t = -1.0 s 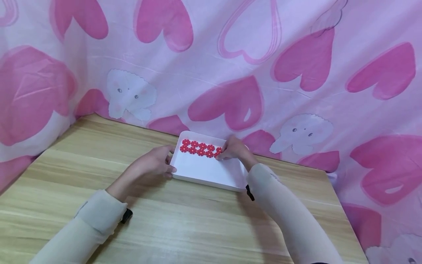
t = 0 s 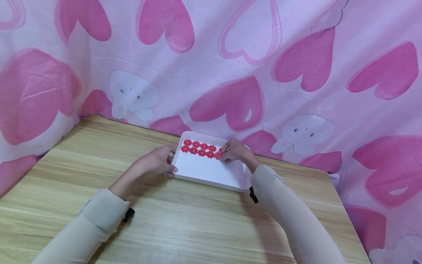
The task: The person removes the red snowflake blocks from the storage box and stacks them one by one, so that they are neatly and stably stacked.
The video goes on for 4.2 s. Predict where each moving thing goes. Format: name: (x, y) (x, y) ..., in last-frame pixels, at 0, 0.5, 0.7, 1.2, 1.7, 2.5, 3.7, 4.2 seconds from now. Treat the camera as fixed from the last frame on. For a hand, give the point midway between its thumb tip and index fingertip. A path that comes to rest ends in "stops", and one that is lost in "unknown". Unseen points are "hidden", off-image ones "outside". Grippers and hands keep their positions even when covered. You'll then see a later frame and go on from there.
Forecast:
red snowflake block: (218, 155) (221, 154) (225, 152) (241, 151) (259, 156) (272, 177) (269, 178) hidden
right hand: (221, 157) (224, 154) (229, 153) (244, 153) (266, 159) (279, 179) (247, 152) (230, 155)

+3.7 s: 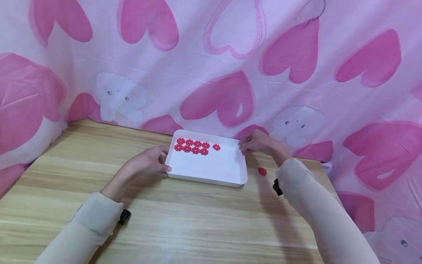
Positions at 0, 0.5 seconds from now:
right hand: (240, 147) (223, 151)

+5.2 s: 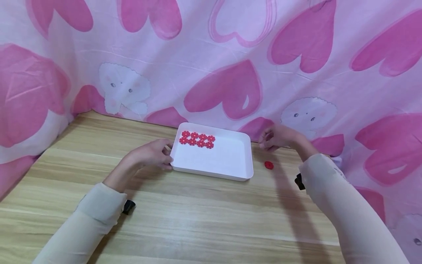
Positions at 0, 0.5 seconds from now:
right hand: (261, 145) (241, 139)

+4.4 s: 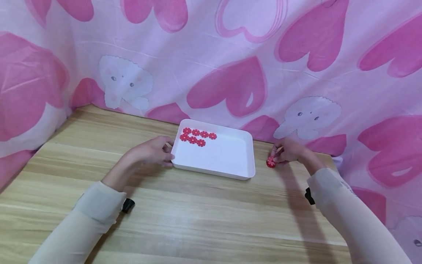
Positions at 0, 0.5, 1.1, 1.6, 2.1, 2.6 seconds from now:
right hand: (275, 161) (273, 162) (267, 147) (251, 141) (232, 139) (212, 139)

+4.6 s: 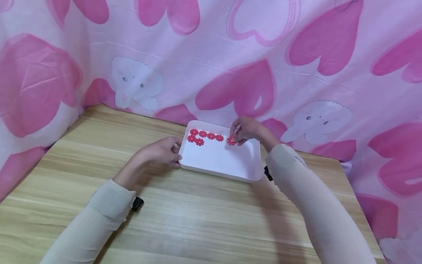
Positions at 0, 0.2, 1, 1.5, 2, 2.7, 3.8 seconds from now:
red snowflake block: (231, 141) (241, 141) (273, 151) (277, 166) (277, 165) (277, 165) hidden
right hand: (232, 139) (242, 139) (276, 152) (280, 166) (280, 164) (278, 153) (237, 135)

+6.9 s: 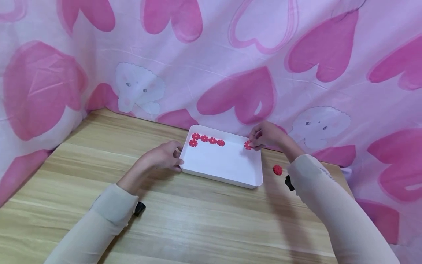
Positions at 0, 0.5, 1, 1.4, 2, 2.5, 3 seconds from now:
red snowflake block: (248, 145) (267, 154) (277, 164) (278, 169) stops
right hand: (251, 144) (271, 154) (282, 164) (283, 167) (282, 164) (273, 156) (257, 145)

